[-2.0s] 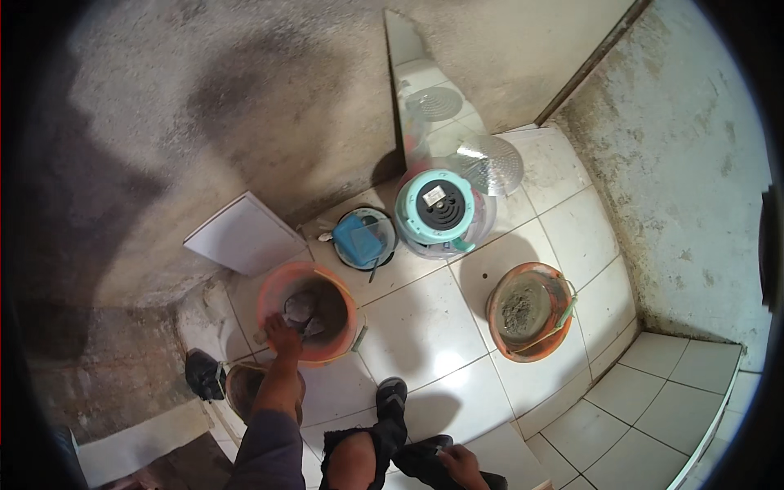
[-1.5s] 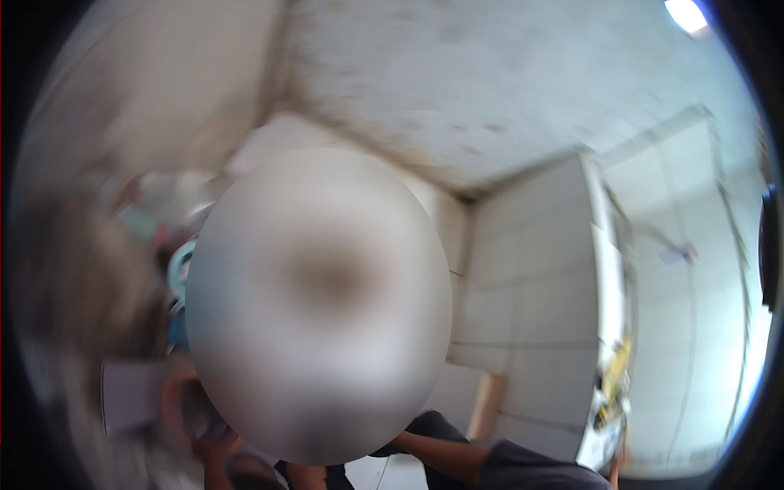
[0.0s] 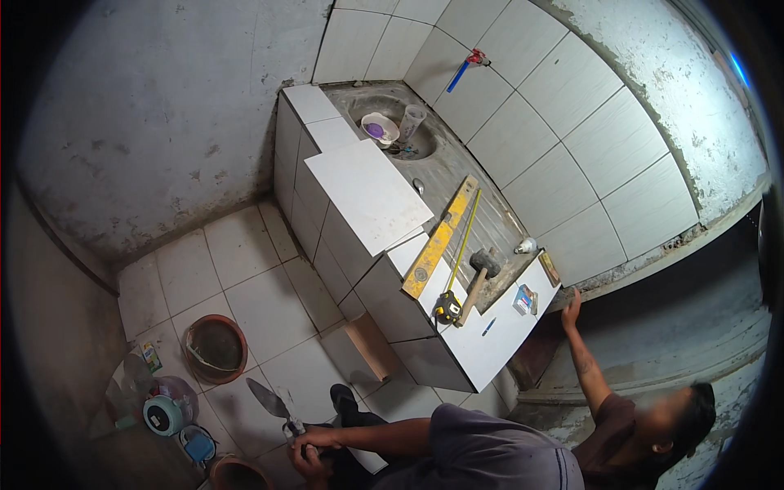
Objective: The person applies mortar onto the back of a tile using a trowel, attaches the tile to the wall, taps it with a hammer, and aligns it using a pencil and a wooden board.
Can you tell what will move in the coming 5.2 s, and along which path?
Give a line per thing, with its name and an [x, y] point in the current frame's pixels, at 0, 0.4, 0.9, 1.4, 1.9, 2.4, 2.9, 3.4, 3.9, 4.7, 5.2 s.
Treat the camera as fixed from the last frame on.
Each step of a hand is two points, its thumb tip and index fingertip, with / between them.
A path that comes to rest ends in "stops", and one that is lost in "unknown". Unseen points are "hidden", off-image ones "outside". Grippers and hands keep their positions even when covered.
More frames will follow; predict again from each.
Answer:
wooden-handled trowel: [279, 409] [288, 413] [259, 407] [195, 342] [189, 353] [224, 288] [259, 244] [216, 250] [166, 252] [151, 272] [155, 271]
black-handled putty knife: [292, 423] [296, 429] [266, 422] [197, 361] [191, 369] [230, 294] [267, 244] [225, 251] [169, 249] [186, 269] [185, 270]
orange bucket of mortar: [214, 349] [214, 349] [214, 349] [214, 349] [214, 349] [220, 350] [188, 317] [168, 267] stops
left hand: [308, 447]/[303, 439] [337, 439]/[316, 438] [264, 437]/[260, 443] [252, 456]/[238, 462] [228, 443]/[218, 448] [206, 367]/[209, 374] [178, 306]/[180, 314] [152, 267]/[155, 273] [172, 281]/[183, 290] [172, 297]/[169, 307] [175, 294]/[172, 305]
right hand: [294, 443]/[298, 448] [319, 433]/[316, 438] [283, 418]/[281, 413] [208, 356]/[206, 349] [209, 364]/[208, 367] [251, 308]/[253, 310] [282, 275]/[285, 275] [240, 284]/[242, 288] [179, 279]/[180, 284] [201, 287]/[207, 283] [200, 282]/[206, 282]

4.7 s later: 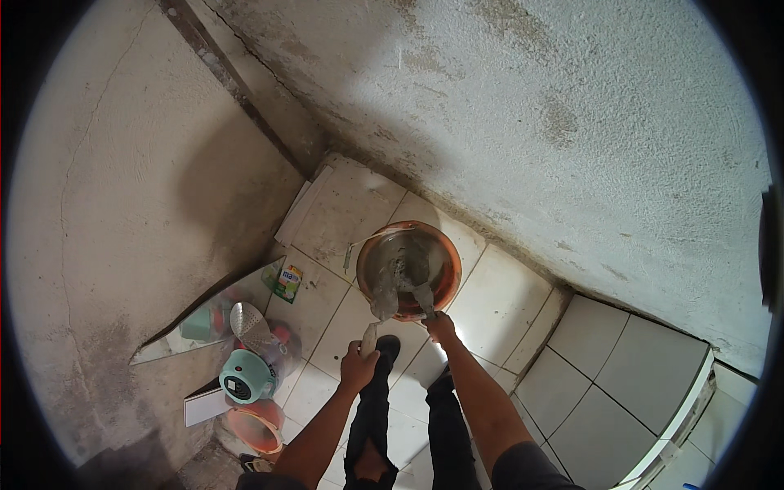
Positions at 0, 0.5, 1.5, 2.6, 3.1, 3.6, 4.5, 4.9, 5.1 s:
wooden-handled trowel: [380, 312] [384, 306] [382, 294] stops
white tile with terracotta back: outside outside outside outside outside outside outside [319, 416] [278, 379]
left hand: [377, 353]/[361, 344] [383, 345]/[367, 337] [369, 345]/[358, 323] outside outside [597, 488]/[585, 480] outside/[367, 485] [285, 480]/[285, 444] [255, 454]/[253, 422]
right hand: [419, 327]/[428, 320] [423, 321]/[429, 317] [457, 419]/[457, 419] outside outside outside outside [472, 391]/[479, 381] [434, 325]/[438, 325]

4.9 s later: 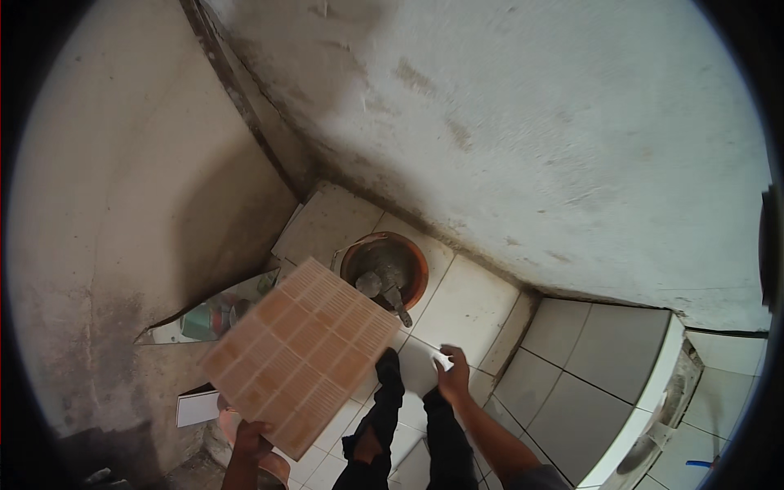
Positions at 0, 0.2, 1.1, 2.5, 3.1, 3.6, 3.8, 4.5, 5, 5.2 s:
white tile with terracotta back: [303, 354] [271, 334] [251, 351] [517, 473] [616, 446] [642, 466] outside outside outside [596, 487]
left hand: [268, 428]/[272, 400] [245, 405]/[246, 383] [224, 409]/[230, 402] outside/[415, 471] outside/[535, 465] outside/[578, 488] outside outside outside/[544, 488] outside/[551, 480]
right hand: [434, 360]/[440, 351] [403, 313]/[408, 314] [370, 281]/[372, 285] unknown

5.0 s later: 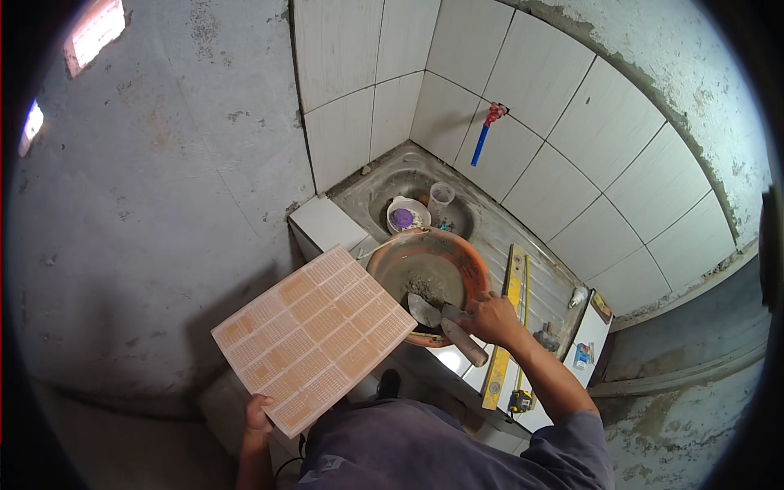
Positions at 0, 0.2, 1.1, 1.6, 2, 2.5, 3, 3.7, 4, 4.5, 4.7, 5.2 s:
wooden-handled trowel: [441, 322] [439, 321] [435, 272] [418, 269] [417, 268] [447, 262] [383, 259] [293, 294] [266, 276] [300, 301] [300, 288] [403, 212]
white tile with terracotta back: [314, 338] [312, 336] [314, 338] [314, 338] [311, 340] [321, 326] [364, 310] stops
left hand: [266, 399]/[275, 376] [263, 394]/[272, 371] [261, 398]/[270, 375] [259, 399]/[268, 377] [259, 406]/[267, 381] [268, 387]/[278, 365] [312, 360]/[324, 341] [319, 357]/[327, 344] [320, 357]/[329, 343] [318, 357]/[323, 347] stops
right hand: [459, 327]/[472, 314] [452, 349]/[460, 324] [482, 292]/[480, 283] [450, 301]/[447, 289] [466, 299]/[455, 284] [506, 302]/[497, 280] [469, 308]/[467, 285] [421, 312]/[408, 296] [421, 304]/[407, 286] [440, 321]/[425, 304] [429, 309]/[417, 290] [503, 271]/[494, 244]

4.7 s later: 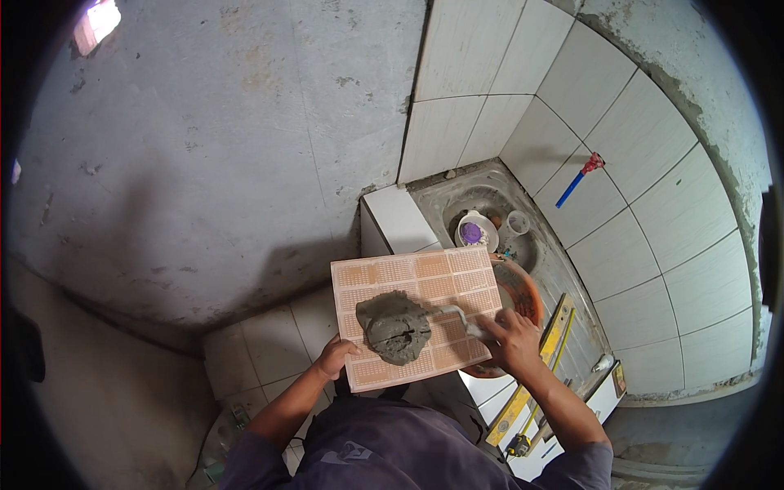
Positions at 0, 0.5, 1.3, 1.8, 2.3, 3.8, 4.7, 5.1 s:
wooden-handled trowel: [429, 318] [531, 281] [517, 304] [501, 302] [497, 299] [402, 295] [382, 281] [398, 308]
white tile with terracotta back: [416, 316] [418, 318] [380, 325] [384, 323] stops
left hand: [355, 348]/[362, 337] [351, 351]/[364, 336] [301, 357]/[318, 342] [306, 360]/[319, 345] [309, 359]/[323, 345] [318, 356]/[324, 351] stops
right hand: [485, 339]/[481, 319] [566, 327]/[566, 298] [538, 306]/[538, 300] [530, 313]/[526, 309] [525, 328]/[528, 310] [461, 321]/[453, 305] [448, 306]/[437, 289] [474, 300]/[458, 292]

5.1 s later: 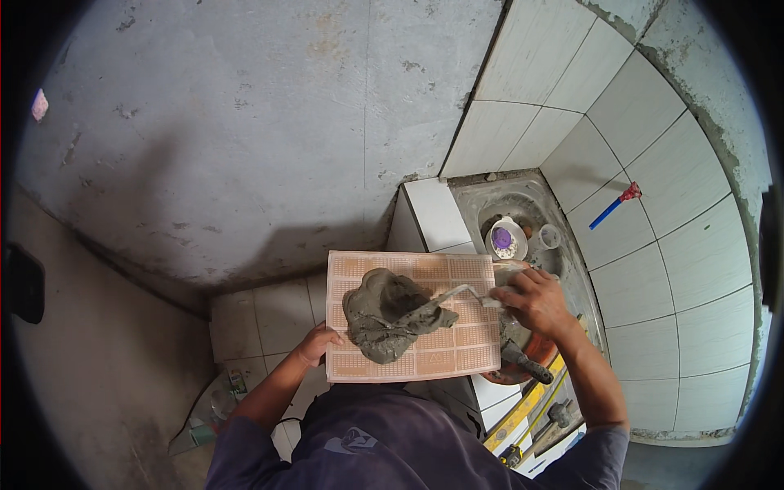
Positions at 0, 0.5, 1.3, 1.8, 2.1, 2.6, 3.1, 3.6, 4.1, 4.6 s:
wooden-handled trowel: [435, 301] [417, 311] [466, 332] [471, 325] [558, 319] [541, 330] [529, 328] stops
white tile with terracotta back: [413, 317] [412, 317] [412, 318] [413, 317] [413, 317] [413, 319] [414, 320] [403, 284] [411, 262] [437, 234]
left hand: [337, 340]/[347, 331] [336, 338]/[346, 331] [338, 336]/[343, 332] [339, 336]/[348, 329] [337, 340]/[347, 334] [336, 342]/[350, 332] [346, 347]/[364, 333] [351, 356]/[364, 339] [330, 231]/[361, 230] [377, 219]/[386, 218]
right hand: [507, 305]/[495, 295] [471, 314]/[458, 301] [520, 353]/[516, 331] [528, 358]/[523, 335] [592, 358]/[594, 338] [570, 353]/[573, 341] [441, 408]/[441, 390] [399, 380]/[423, 342] [476, 330]/[467, 299] [498, 250]/[491, 237]

